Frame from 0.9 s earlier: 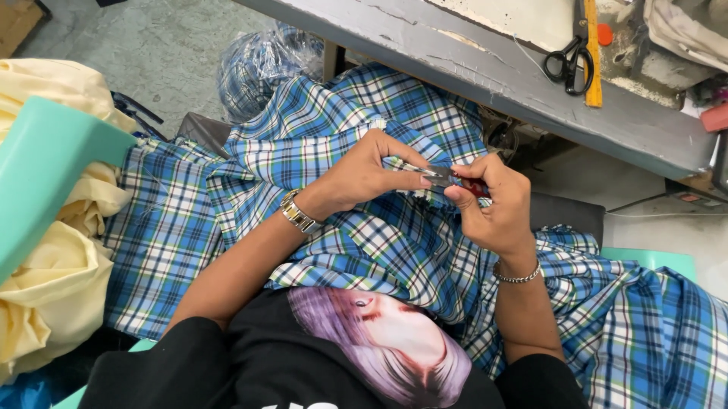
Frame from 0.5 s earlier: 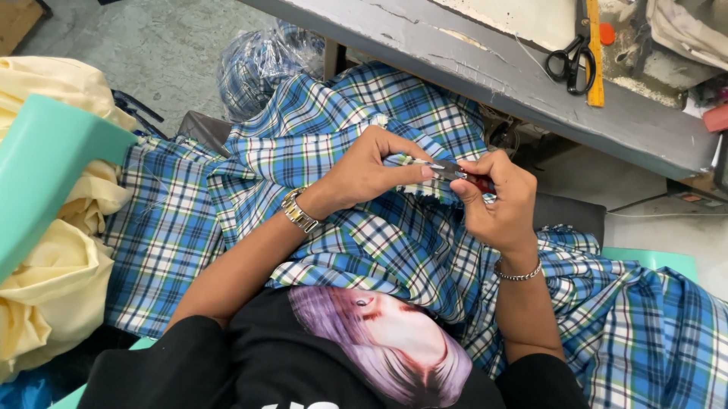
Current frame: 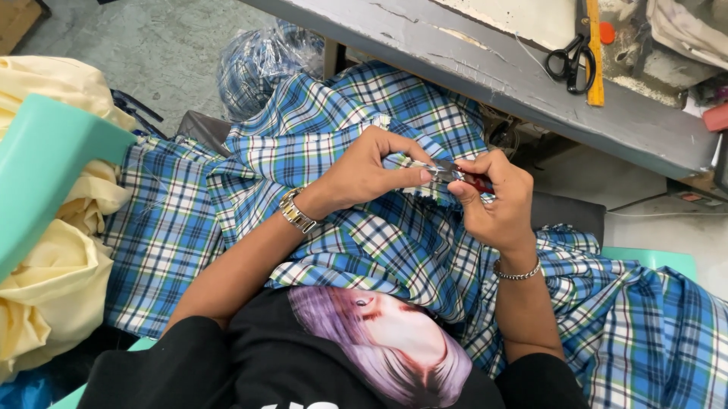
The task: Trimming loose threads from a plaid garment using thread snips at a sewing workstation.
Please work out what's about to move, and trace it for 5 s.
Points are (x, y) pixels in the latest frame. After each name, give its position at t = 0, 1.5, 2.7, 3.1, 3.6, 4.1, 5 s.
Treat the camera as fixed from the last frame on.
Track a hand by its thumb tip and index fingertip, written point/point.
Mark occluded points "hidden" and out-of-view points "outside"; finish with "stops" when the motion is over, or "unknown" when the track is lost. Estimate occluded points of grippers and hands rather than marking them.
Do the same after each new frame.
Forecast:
red-handled thread snips: (461, 176) (449, 178) (454, 177) (454, 179) (450, 181) (485, 185) (464, 184)
left hand: (433, 171)/(442, 170) (432, 174)/(435, 175) (430, 167)/(433, 165) (430, 170)/(429, 168) (424, 169)/(414, 166) (423, 172)/(414, 162) (434, 180)/(445, 171)
right hand: (450, 177)/(462, 168) (439, 179)/(454, 173) (443, 179)/(457, 171) (443, 178)/(458, 171) (424, 178)/(442, 160) (462, 176)/(467, 182) (449, 187)/(461, 174)

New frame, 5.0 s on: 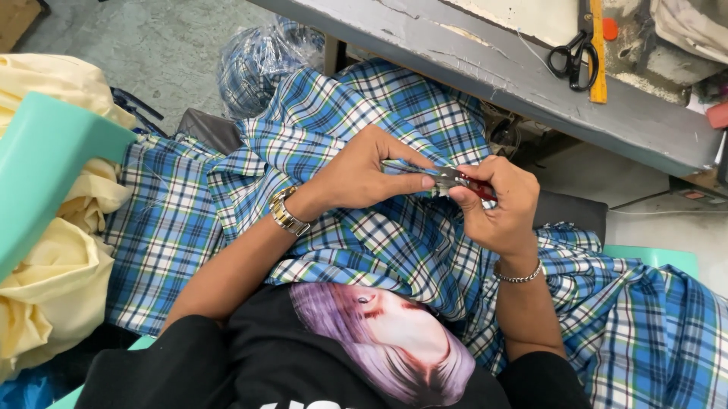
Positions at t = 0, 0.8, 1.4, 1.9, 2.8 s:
left hand: (434, 178)/(445, 170) (430, 177)/(438, 177) (430, 179)/(435, 184) (427, 172)/(432, 176) (428, 177)/(430, 179)

